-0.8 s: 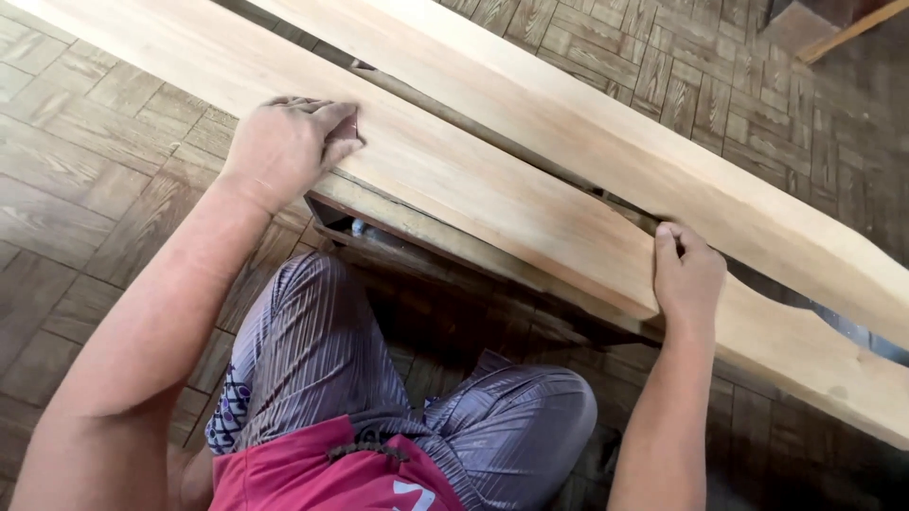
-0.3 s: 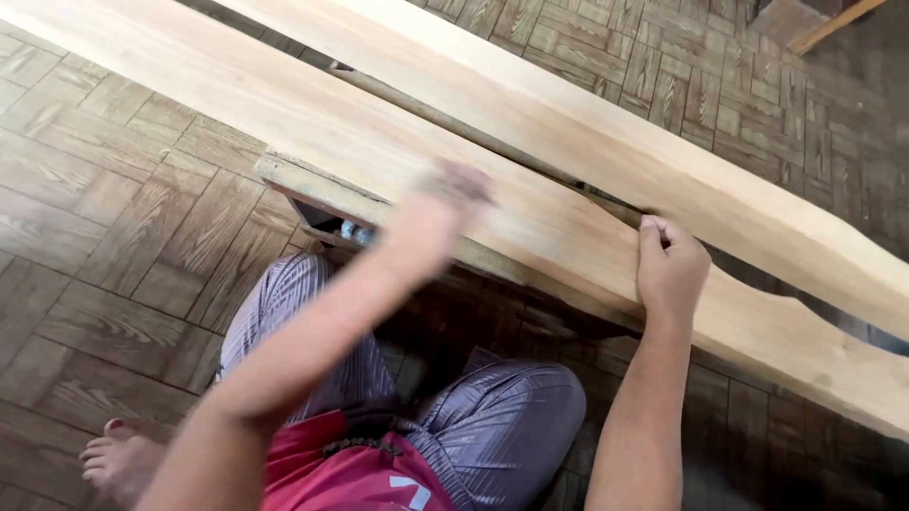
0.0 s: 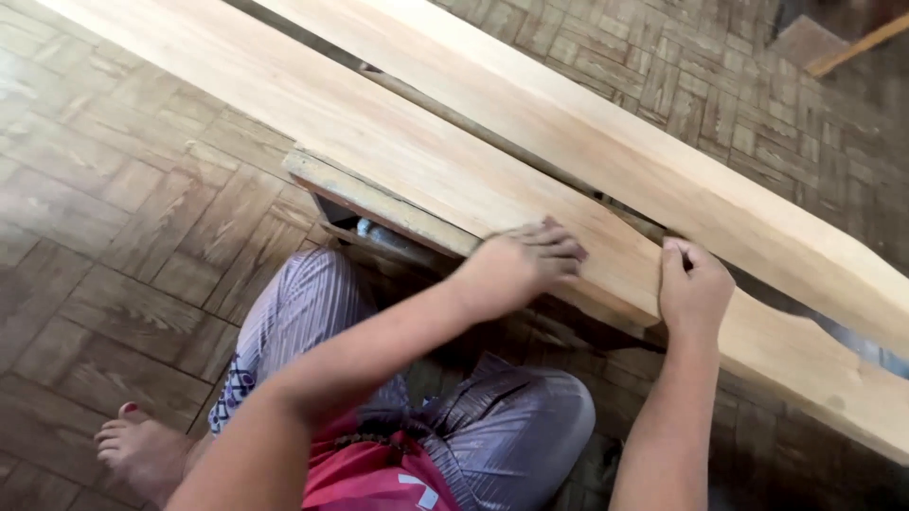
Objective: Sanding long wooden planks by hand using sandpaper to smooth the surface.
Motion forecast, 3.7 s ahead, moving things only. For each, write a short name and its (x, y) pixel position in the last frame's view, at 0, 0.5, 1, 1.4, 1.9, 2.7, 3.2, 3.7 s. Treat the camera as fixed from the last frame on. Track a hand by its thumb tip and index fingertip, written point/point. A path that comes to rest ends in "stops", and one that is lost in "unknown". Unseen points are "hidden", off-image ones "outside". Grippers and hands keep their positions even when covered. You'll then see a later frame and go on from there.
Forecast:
small piece of brown sandpaper: (558, 248) (390, 157) (432, 154) (508, 188) (415, 133) (632, 235) (287, 77) (626, 253)
left hand: (591, 278)/(582, 271) (404, 158)/(415, 156) (440, 180)/(455, 172) (525, 213)/(521, 204) (411, 150)/(430, 148) (636, 253)/(644, 252) (300, 74)/(300, 72) (626, 283)/(649, 269)
right hand: (665, 247)/(665, 242) (670, 251)/(656, 256) (683, 265)/(677, 259) (676, 262)/(675, 263) (693, 265)/(679, 266) (711, 259)/(687, 269) (693, 270)/(668, 282) (692, 269)/(677, 270)

